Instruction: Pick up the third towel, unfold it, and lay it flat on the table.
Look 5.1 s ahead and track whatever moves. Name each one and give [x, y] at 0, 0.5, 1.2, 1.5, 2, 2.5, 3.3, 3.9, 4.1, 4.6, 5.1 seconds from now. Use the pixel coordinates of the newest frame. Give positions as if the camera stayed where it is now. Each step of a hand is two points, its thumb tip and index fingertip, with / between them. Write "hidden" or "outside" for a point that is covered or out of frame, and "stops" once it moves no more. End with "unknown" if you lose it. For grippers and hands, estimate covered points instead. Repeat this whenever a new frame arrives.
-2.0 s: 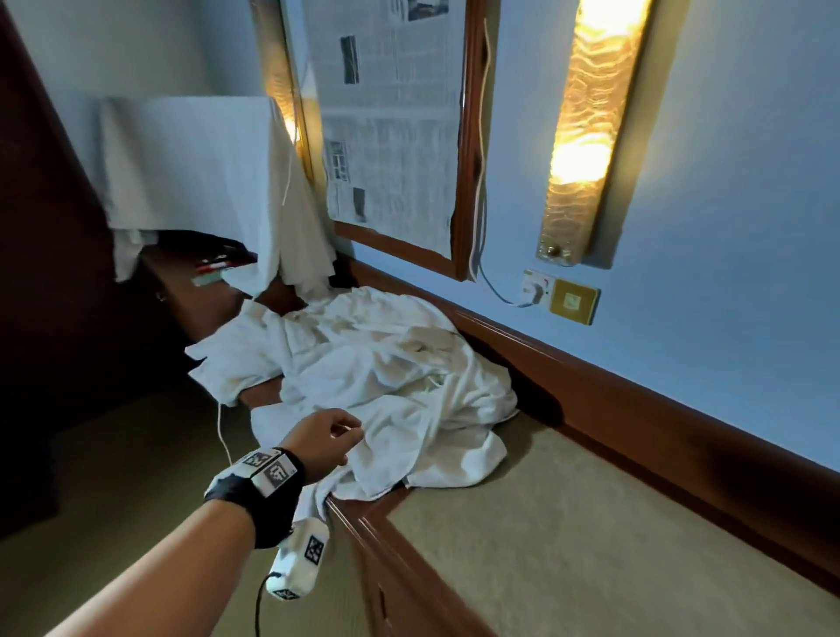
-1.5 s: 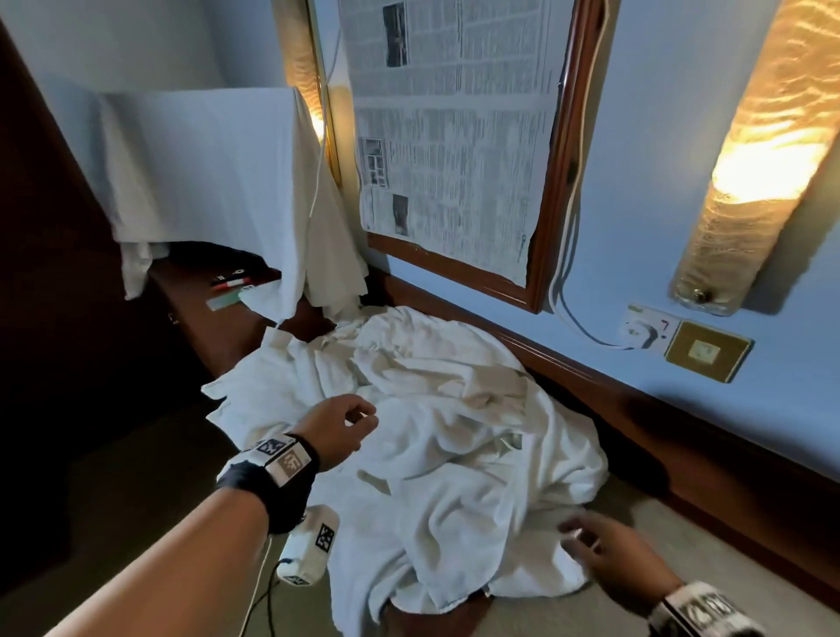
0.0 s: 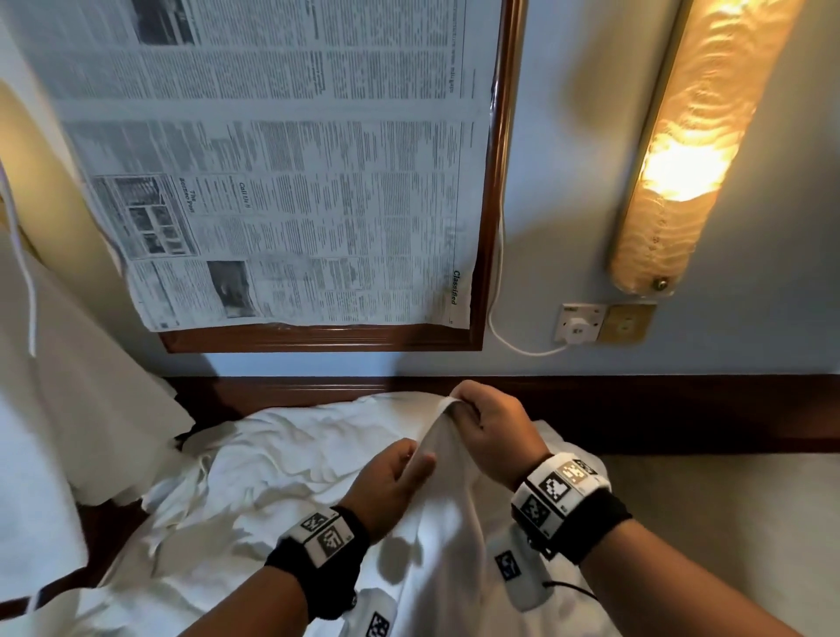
white towel: [444, 532] [417, 488] [415, 451] [374, 369] outside outside hidden outside outside hidden hidden
left hand: [436, 459]/[430, 470] [333, 433]/[332, 433] [312, 442]/[308, 436] [296, 278]/[279, 281] outside unknown
right hand: [451, 404]/[450, 411] [494, 360]/[502, 368] [527, 327]/[497, 314] [475, 210]/[459, 209] outside unknown

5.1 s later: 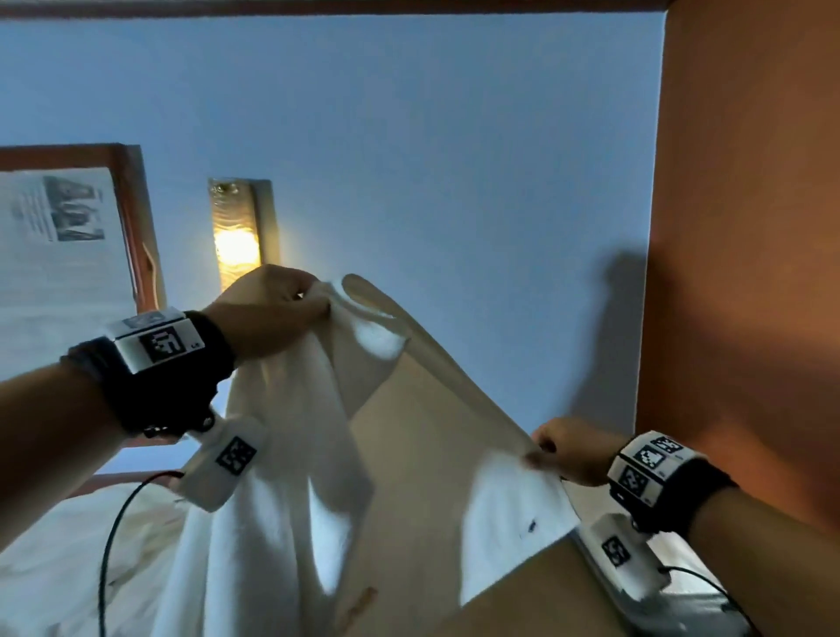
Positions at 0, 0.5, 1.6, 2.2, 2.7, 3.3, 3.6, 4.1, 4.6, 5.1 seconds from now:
white towel: [354, 479] [409, 529] [440, 522] [434, 521] [510, 493] [507, 534] [479, 506] [457, 516] [489, 530] [490, 532]
left hand: [329, 291]/[317, 317] [432, 395]/[414, 399] [383, 411]/[360, 419] [448, 338]/[413, 331] [363, 313]/[350, 326] [461, 316]/[467, 313] [465, 309]/[477, 312] [452, 318]/[439, 301] [440, 333]/[415, 319] [493, 394]/[452, 401]
right hand: [504, 456]/[553, 464] [416, 314]/[433, 329] [502, 311]/[544, 332] [431, 375]/[473, 393] [570, 342]/[621, 361] [558, 332]/[532, 317] [525, 339]/[498, 326] [470, 333]/[471, 330] [468, 349]/[490, 341] [485, 337]/[510, 332]

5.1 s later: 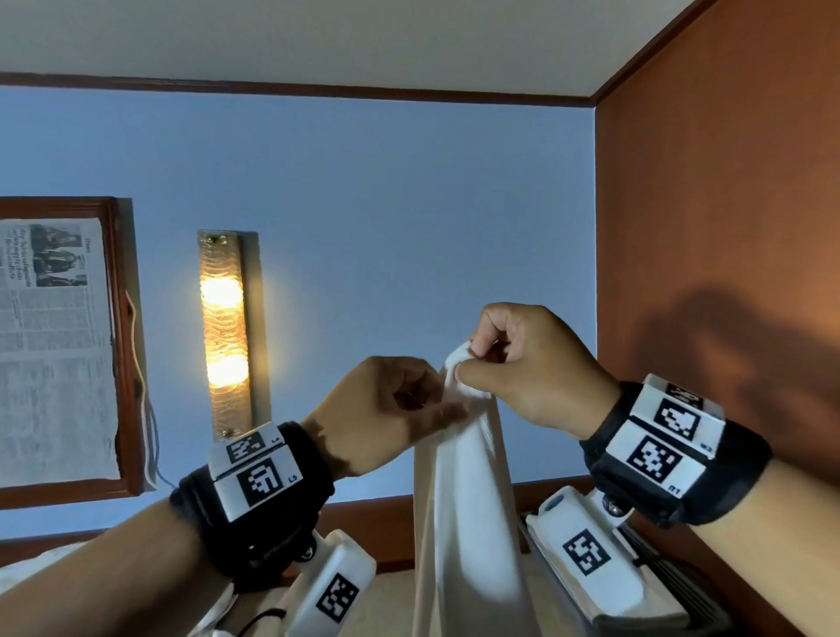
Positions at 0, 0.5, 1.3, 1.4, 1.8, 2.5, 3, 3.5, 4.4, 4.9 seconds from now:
white towel: [469, 519] [458, 521] [495, 528] [517, 537] [518, 521] [484, 502] [457, 501] [459, 542] [452, 605] [424, 580]
left hand: [468, 410]/[436, 418] [451, 442]/[429, 475] [450, 548]/[417, 547] [475, 509]/[485, 496] [450, 418]/[492, 404] [463, 388]/[472, 386] [498, 361]/[472, 358] [486, 380]/[472, 376] [425, 422]/[398, 430] [474, 448]/[470, 445]
right hand: [460, 368]/[479, 363] [449, 371]/[434, 365] [522, 346]/[519, 364] [510, 347]/[498, 364] [509, 347]/[500, 366] [511, 375]/[517, 377] [491, 388]/[495, 398] [476, 482]/[483, 516] [521, 536]/[522, 544] [455, 499]/[448, 502]

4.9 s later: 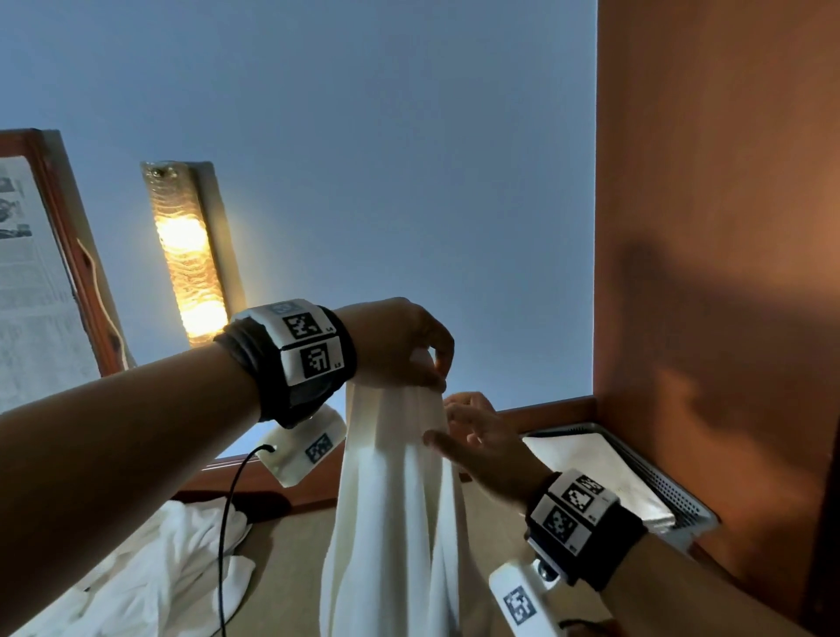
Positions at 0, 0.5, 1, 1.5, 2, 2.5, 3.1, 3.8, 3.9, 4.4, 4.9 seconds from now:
white towel: [396, 519] [425, 512] [431, 522] [424, 530] [438, 545] [442, 557] [399, 577] [365, 604] [365, 602] [393, 590] [406, 589]
left hand: [448, 379]/[444, 377] [420, 400]/[391, 402] [421, 389]/[372, 383] [388, 378]/[376, 361] [449, 528]/[458, 498] [439, 487]/[438, 494] [361, 445]/[363, 445] [380, 446]/[379, 444] [390, 446]/[391, 443] [404, 424]/[404, 434] [358, 418]/[354, 428]
right hand: [431, 434]/[428, 436] [471, 429]/[498, 443] [488, 493]/[510, 501] [499, 502]/[517, 509] [436, 467]/[452, 499] [441, 505]/[472, 529] [499, 588]/[552, 580] [447, 590]/[451, 560] [425, 566]/[427, 549] [420, 492]/[433, 514] [518, 573]/[540, 585]

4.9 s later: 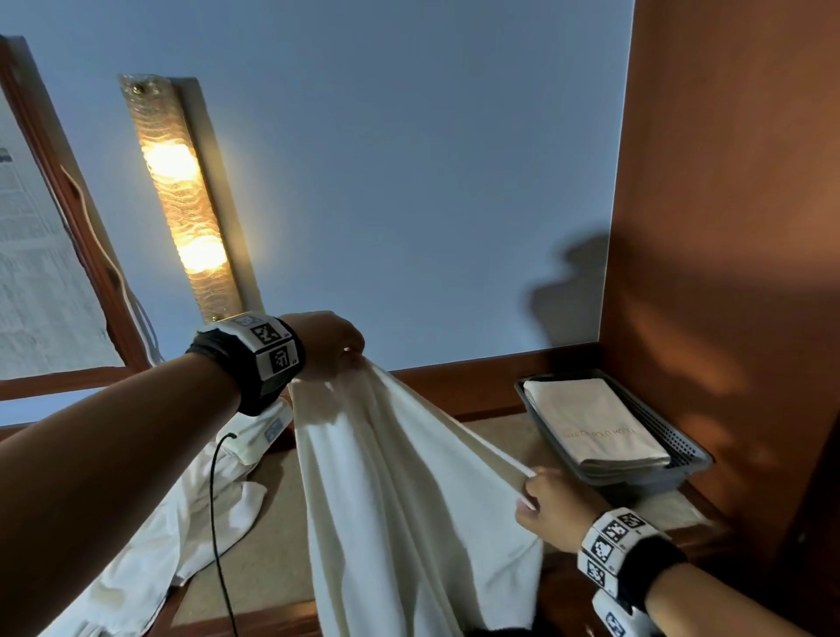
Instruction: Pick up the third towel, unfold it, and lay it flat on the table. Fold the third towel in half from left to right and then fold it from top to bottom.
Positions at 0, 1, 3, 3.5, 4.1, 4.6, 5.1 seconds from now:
white towel: [407, 512] [399, 571] [393, 624] [378, 495] [381, 455] [383, 489] [387, 515]
left hand: [359, 351]/[356, 361] [351, 432]/[350, 410] [214, 542]/[194, 555] [253, 406]/[252, 408] [290, 396]/[291, 397] [332, 461]/[327, 449] [356, 540]/[358, 517]
right hand: [516, 501]/[536, 512] [431, 423]/[469, 447] [530, 498]/[553, 497] [505, 391]/[518, 396] [486, 378]/[504, 378] [435, 453]/[444, 433] [483, 532]/[496, 505]

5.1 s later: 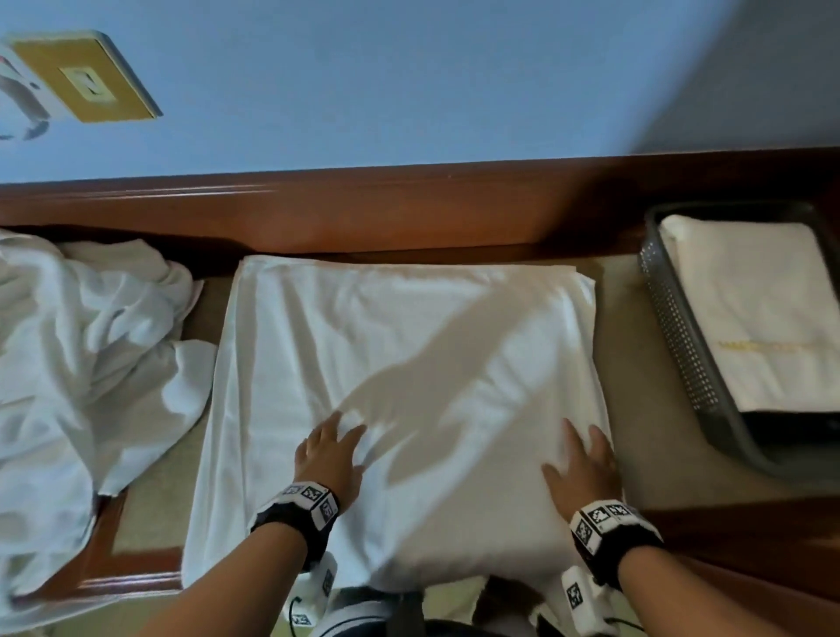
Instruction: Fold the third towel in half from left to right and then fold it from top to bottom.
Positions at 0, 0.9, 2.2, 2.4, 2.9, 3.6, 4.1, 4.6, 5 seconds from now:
white towel: [407, 420] [424, 439] [428, 391] [423, 383] [433, 357] [435, 364] [431, 370] [448, 357] [453, 359]
left hand: [362, 461]/[363, 419] [479, 522]/[478, 476] [448, 370]/[445, 362] [454, 314]/[452, 306] [497, 304]/[482, 259] [444, 294]/[435, 276] [445, 313]/[443, 300] [490, 281]/[504, 243] [531, 263]/[524, 264]
right hand: [546, 465]/[570, 423] [645, 542]/[643, 536] [588, 334]/[593, 317] [576, 298]/[595, 278] [574, 284]/[559, 283] [562, 280]/[559, 262] [578, 287]/[582, 270] [545, 285]/[543, 285] [563, 275]/[563, 274]

